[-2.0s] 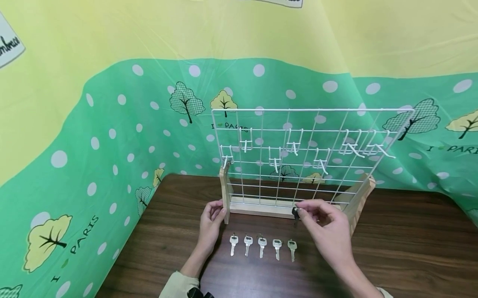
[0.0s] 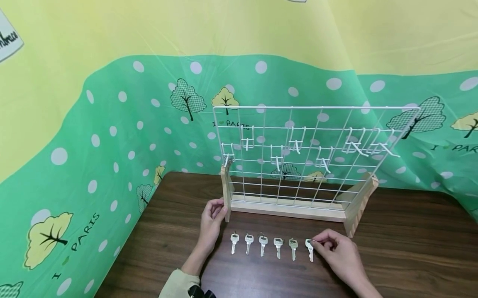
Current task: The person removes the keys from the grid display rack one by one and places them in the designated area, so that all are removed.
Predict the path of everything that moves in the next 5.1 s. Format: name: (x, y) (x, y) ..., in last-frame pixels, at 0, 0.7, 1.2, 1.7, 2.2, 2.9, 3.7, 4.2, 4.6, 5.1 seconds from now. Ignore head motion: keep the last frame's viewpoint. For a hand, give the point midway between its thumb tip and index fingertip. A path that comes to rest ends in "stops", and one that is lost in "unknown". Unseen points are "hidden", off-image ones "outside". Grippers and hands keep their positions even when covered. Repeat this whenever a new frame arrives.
right hand: (320, 244) (319, 245) (319, 245) (319, 244) (328, 233) (330, 229) (298, 222) (273, 207) (257, 196) (243, 182)

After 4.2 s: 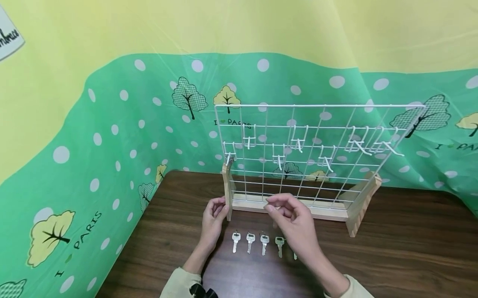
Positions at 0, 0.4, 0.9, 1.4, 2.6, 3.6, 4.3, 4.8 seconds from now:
silver key: (231, 162) (231, 162) (231, 162) (231, 162) (228, 173) (237, 191) (256, 211) (268, 220)
right hand: (274, 206) (258, 195) (245, 181) (242, 174) (237, 176) (242, 189) (260, 207) (272, 218)

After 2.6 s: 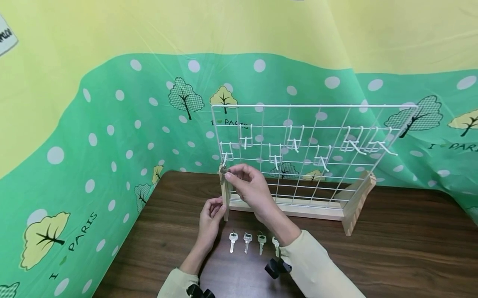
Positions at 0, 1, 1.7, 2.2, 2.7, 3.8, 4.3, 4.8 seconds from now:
silver key: (225, 173) (234, 191) (253, 210) (265, 220) (281, 225) (310, 237) (325, 243) (326, 247)
right hand: (234, 176) (239, 189) (257, 207) (269, 218) (286, 219) (321, 229) (335, 235) (335, 241)

